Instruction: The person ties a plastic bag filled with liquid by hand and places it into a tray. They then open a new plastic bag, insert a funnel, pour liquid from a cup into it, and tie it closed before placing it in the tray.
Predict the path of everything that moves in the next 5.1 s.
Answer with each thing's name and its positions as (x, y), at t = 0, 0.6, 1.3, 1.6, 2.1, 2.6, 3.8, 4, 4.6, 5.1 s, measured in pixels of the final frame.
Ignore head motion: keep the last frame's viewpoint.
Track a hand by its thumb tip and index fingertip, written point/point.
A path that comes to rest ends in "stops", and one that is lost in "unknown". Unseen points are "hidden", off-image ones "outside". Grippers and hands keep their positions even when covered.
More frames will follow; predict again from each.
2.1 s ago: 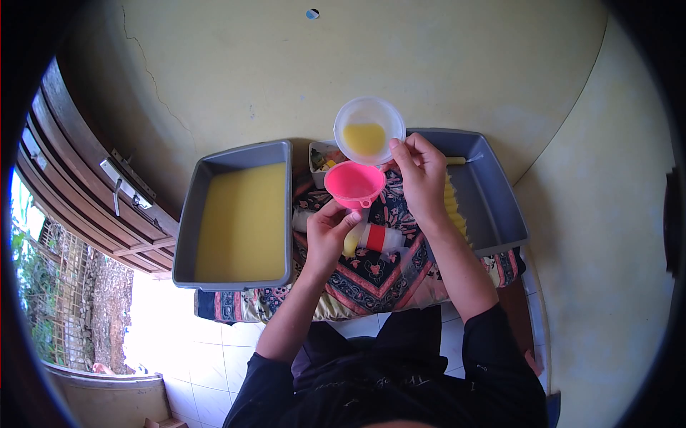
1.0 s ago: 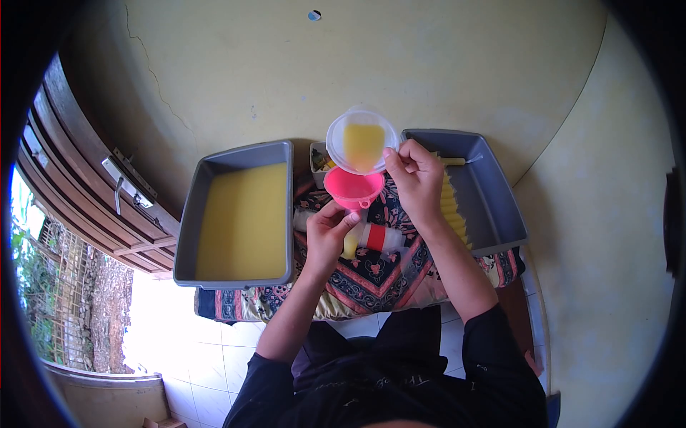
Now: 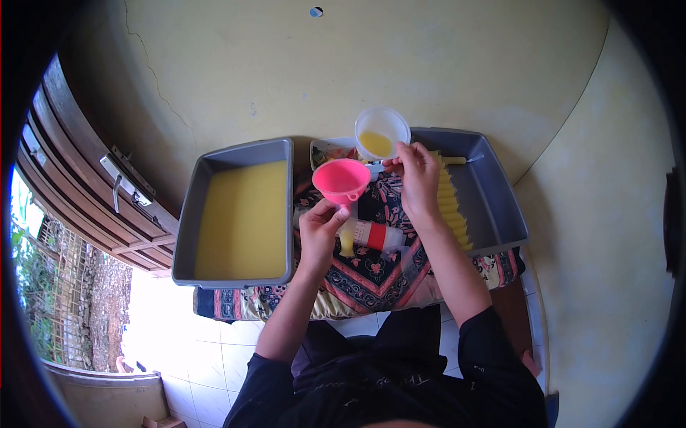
translucent plastic cup: (382, 135) (374, 187) (378, 194) stops
pink funnel: (341, 182) (336, 178) (381, 160) (375, 179) stops
plastic bag of yellow liquid: (346, 239) (344, 234) (350, 230) (348, 230) (352, 236) (371, 231) (357, 244) (354, 249) (358, 248) (360, 245)
left hand: (348, 206)/(349, 198) (345, 202)/(344, 194) (349, 202)/(350, 199) (350, 201)/(350, 198) (355, 198)/(358, 190) (360, 204)/(383, 211) (364, 214)/(375, 219) (365, 217)/(378, 219) (365, 231)/(368, 235) (373, 240)/(372, 233)
right hand: (401, 140)/(398, 156) (379, 191)/(384, 199) (381, 173)/(391, 169) (377, 185)/(382, 177) (355, 211)/(356, 203) (377, 188)/(375, 189) (374, 216)/(373, 208) (379, 219)/(380, 217) (384, 207)/(395, 218) (388, 208)/(383, 223)

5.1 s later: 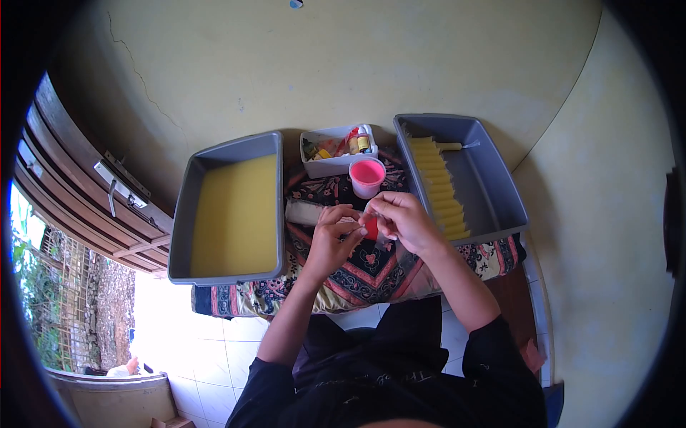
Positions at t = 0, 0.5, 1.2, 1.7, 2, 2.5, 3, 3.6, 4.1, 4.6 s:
plastic bag of yellow liquid: (349, 235) (351, 236) (347, 242) (344, 246) (353, 256) (354, 253) (355, 249) (353, 257) stops
left hand: (363, 230)/(362, 222) (362, 232)/(362, 226) (359, 243)/(357, 234) (356, 244)/(351, 235) (360, 246)/(358, 239) (356, 236)/(357, 235) (358, 241)/(353, 236) (362, 242)/(357, 236) (362, 243)/(357, 237) (356, 239)/(353, 232)
right hand: (376, 196)/(372, 211) (363, 216)/(370, 217) (361, 228)/(363, 229) (362, 239)/(364, 240) (363, 246)/(368, 242) (360, 238)/(365, 235) (364, 241)/(365, 237) (363, 235)/(364, 228) stops

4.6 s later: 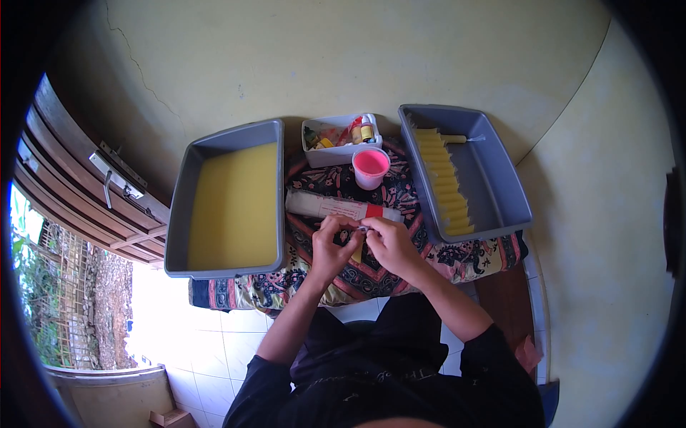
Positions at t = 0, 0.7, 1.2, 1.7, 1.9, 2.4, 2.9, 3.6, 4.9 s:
plastic bag of yellow liquid: (358, 250) (363, 246) (365, 236) (381, 240) (383, 249) (369, 247) (372, 253) (360, 247) (374, 241)
left hand: (359, 232)/(357, 224) (359, 237)/(358, 230) (361, 238)/(355, 230) (382, 241)/(369, 228) (385, 244)/(366, 230) (384, 243)/(375, 234) (363, 239)/(353, 233) (363, 236)/(363, 229) (379, 241)/(375, 234)
right hand: (371, 227)/(365, 218) (368, 224)/(367, 230) (362, 231)/(358, 226) (386, 211)/(385, 223) (393, 210)/(391, 222) (400, 225)/(402, 232) (371, 223)/(374, 231) (374, 216)/(377, 225) (389, 206)/(389, 218)

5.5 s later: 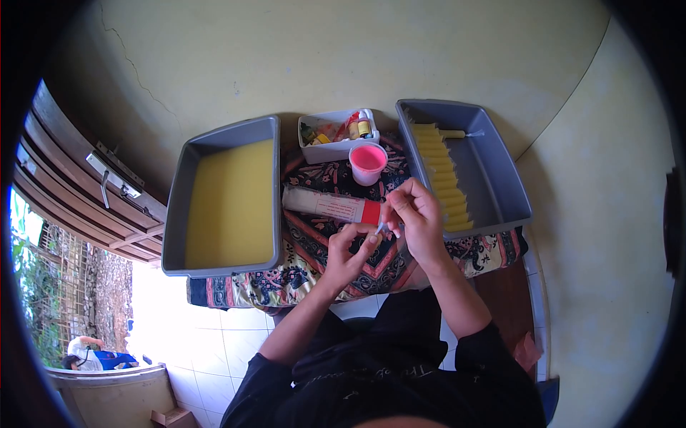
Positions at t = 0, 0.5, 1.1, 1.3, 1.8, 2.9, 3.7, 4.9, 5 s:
plastic bag of yellow liquid: (374, 238) (368, 227) (418, 204) (450, 199) (477, 151) (462, 135) stops
left hand: (378, 241)/(377, 234) (369, 233)/(373, 219) (409, 197)/(412, 193) (442, 193)/(443, 189) (460, 143)/(450, 139) (447, 133)/(447, 132) (451, 148)/(442, 144) stops
right hand: (394, 189)/(392, 199) (407, 183)/(405, 167) (432, 192)/(437, 178) (462, 190)/(467, 180) (491, 152)/(492, 148) (462, 144)/(468, 133) (461, 152)/(465, 141) (460, 152)/(466, 145) (460, 151)/(467, 146)

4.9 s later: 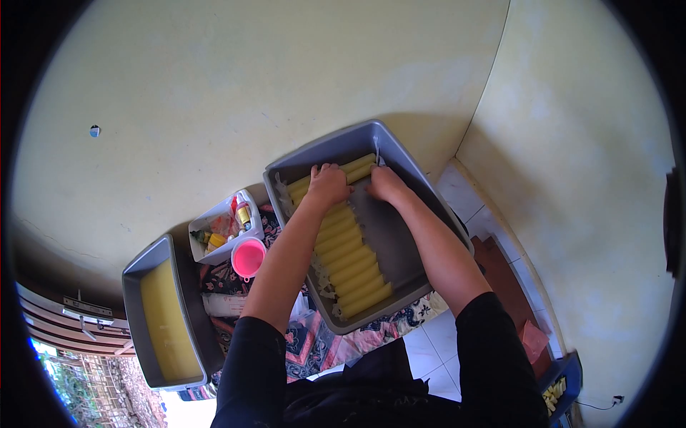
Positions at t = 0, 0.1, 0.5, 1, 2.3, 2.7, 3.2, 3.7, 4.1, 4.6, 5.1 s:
plastic bag of yellow liquid: (359, 172) (360, 172) (361, 171) (359, 174) (347, 186) stops
empty clear plastic bag: hidden hidden hidden hidden (278, 334) (293, 324) (256, 336) (262, 341) (261, 331) (263, 338) (264, 340)
left hand: (353, 189)/(342, 183) (353, 190)/(339, 184) (356, 190)/(342, 186) (349, 197)/(337, 191) (268, 330)/(267, 318) (288, 337)/(280, 319) (225, 315)/(234, 314) (248, 331)/(240, 314) (257, 323)/(264, 320) (260, 323)/(259, 317) (263, 324)/(261, 320)
right hand: (366, 186)/(374, 173) (366, 186)/(375, 174) (373, 183)/(376, 175) (377, 182)/(380, 179) (281, 342)/(276, 333) (300, 322)/(298, 317) (288, 351)/(282, 338) (274, 339)/(258, 318) (269, 323)/(261, 297) (262, 329)/(254, 313) (268, 333)/(261, 327)

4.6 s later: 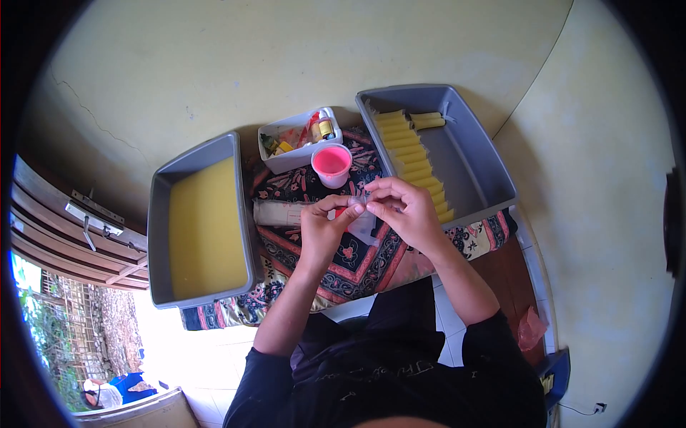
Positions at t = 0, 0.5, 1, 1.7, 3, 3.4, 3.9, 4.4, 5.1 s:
translucent plastic cup: (332, 171) (332, 171) (332, 171) (332, 171) (332, 171) (332, 171) (332, 171) (332, 171) (334, 155)
pink funnel: (331, 159) (331, 159) (331, 159) (330, 160) (372, 170) (369, 176) (353, 181) (317, 175) (319, 175)
empty clear plastic bag: (362, 219) (362, 222) (355, 222) (340, 223) (346, 224) (350, 226) (349, 228) (336, 225) (335, 222)
left hand: (360, 205)/(358, 201) (360, 208)/(357, 205) (347, 208)/(344, 204) (330, 206)/(328, 204) (344, 203)/(342, 201) (350, 206)/(347, 200) (351, 208)/(347, 196) (323, 200)/(321, 192) (324, 198)/(322, 191)
right hand: (372, 203)/(369, 185) (375, 209)/(374, 199) (366, 192)/(366, 180) (337, 171)/(337, 172) (402, 174)/(397, 172) (396, 182)/(393, 180) (378, 188)/(376, 185) (348, 165)/(352, 155) (346, 158)/(357, 156)

